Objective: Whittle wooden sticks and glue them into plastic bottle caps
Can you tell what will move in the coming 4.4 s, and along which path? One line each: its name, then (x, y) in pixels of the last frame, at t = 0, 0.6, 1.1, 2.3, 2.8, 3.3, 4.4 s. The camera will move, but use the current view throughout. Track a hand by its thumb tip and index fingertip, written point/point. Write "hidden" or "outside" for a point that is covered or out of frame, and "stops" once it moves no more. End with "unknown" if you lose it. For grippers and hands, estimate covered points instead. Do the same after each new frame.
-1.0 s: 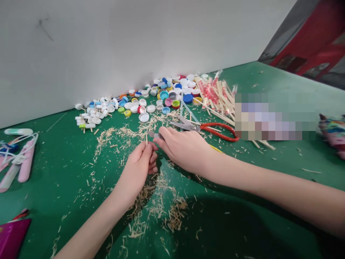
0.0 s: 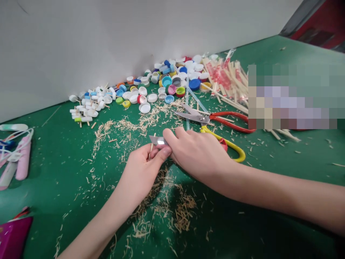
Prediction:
red utility knife: (189, 144) (165, 135) (162, 140) (190, 145) (189, 149) (199, 143) (192, 150)
thin wooden stick: (150, 152) (152, 148) (153, 143) (152, 150) (151, 154) (151, 142) (156, 157)
left hand: (169, 145)/(158, 161) (164, 144)/(156, 159) (160, 144)/(163, 151) (170, 149)/(162, 160) (168, 151)/(157, 165) (155, 144)/(157, 162) (172, 149)/(169, 156)
right hand: (172, 142)/(172, 142) (164, 138)/(176, 138) (160, 144)/(172, 143) (175, 142)/(176, 143) (173, 142)/(176, 146) (168, 139)/(177, 141) (176, 152)/(176, 152)

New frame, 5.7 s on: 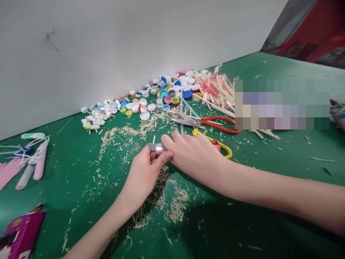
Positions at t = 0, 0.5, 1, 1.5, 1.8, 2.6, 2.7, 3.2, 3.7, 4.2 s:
red utility knife: (184, 147) (185, 150) (191, 147) (162, 139) (161, 142) (181, 146) (180, 147) (185, 142) (185, 143) (181, 141)
thin wooden stick: (153, 153) (153, 152) (154, 148) (151, 143) (151, 143) (150, 150) (150, 150) (153, 149) (152, 142) (154, 141)
left hand: (172, 150)/(164, 156) (171, 150)/(166, 156) (167, 148)/(153, 163) (152, 144)/(156, 155) (153, 144)/(157, 151) (165, 148)/(158, 155) (165, 148)/(160, 156) (163, 148)/(152, 164) (152, 143)/(152, 155) (155, 142)/(153, 154)
right hand: (174, 146)/(171, 146) (177, 147)/(173, 148) (169, 143)/(174, 143) (162, 142)/(174, 143) (158, 146)/(171, 146) (167, 147)/(171, 148) (168, 147)/(171, 148) (165, 141)/(175, 145) (164, 142)/(175, 145) (162, 143)/(174, 145)

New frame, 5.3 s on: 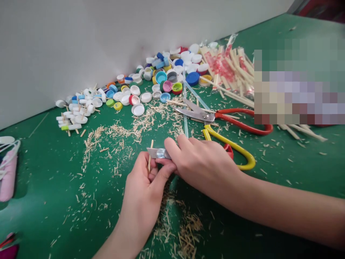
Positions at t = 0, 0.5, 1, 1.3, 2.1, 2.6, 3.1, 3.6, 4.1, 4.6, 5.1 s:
red utility knife: (190, 153) (192, 155) (200, 152) (165, 152) (201, 156) (206, 145) (202, 143) (234, 147) (200, 149) stops
thin wooden stick: (150, 160) (150, 161) (154, 157) (149, 154) (153, 167) (153, 163) (162, 152) (157, 153) (154, 148) (173, 174) (173, 174)
left hand: (171, 158)/(160, 164) (170, 159)/(161, 170) (163, 153)/(158, 177) (159, 153)/(158, 171) (177, 158)/(172, 172) (169, 158)/(155, 181) (160, 157)/(161, 176) (158, 154)/(159, 167) (146, 153)/(143, 148) (90, 136)/(94, 130) (80, 127)/(87, 127)
right hand: (163, 154)/(177, 155) (178, 149)/(181, 156) (172, 148)/(182, 149) (166, 155)/(181, 155) (184, 151)/(184, 158) (172, 138)/(186, 138) (171, 139)/(182, 140) (169, 145)/(168, 147) (167, 145)/(171, 146) (183, 175)/(195, 175) (188, 180)/(194, 185)

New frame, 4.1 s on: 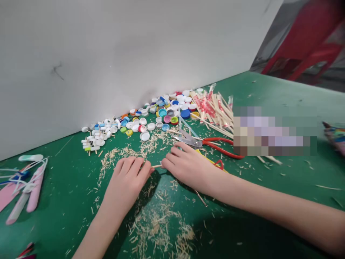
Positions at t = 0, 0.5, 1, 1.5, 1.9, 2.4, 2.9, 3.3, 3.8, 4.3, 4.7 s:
thin wooden stick: (157, 167) (171, 188) stops
white and green bottle cap: hidden hidden hidden hidden hidden hidden (163, 116) (181, 167) (183, 189) (186, 203) (186, 200)
left hand: (151, 170)/(149, 166) (110, 156)/(112, 151) (104, 149)/(108, 149) (132, 115)/(134, 116) (150, 110)/(149, 105) (156, 103)/(158, 101) (161, 109)/(163, 110) (183, 158)/(185, 162) (174, 189)/(189, 183) (175, 202)/(183, 198) (177, 199)/(184, 195)
right hand: (166, 164)/(170, 166) (176, 186)/(186, 188) (180, 190)/(186, 197) (184, 191)/(188, 198) (180, 197)/(189, 202) (180, 195)/(192, 202) (183, 199)/(196, 203) (190, 203)/(205, 205) (204, 198)/(209, 204) (203, 193)/(210, 202) (214, 157)/(210, 161)

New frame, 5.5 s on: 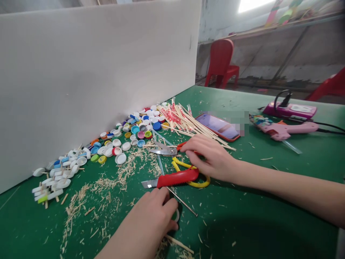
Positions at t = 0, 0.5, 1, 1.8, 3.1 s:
white and green bottle cap: (175, 215) (175, 214) (173, 216) (160, 208) (173, 210)
left hand: (168, 218)/(171, 210) (169, 219)/(174, 211) (167, 219)/(173, 214) (163, 212)/(161, 210) (182, 220)/(175, 210)
right hand: (189, 149)/(183, 151) (213, 116)/(210, 110) (197, 143)/(190, 141) (192, 218)/(187, 222) (161, 169)/(184, 196)

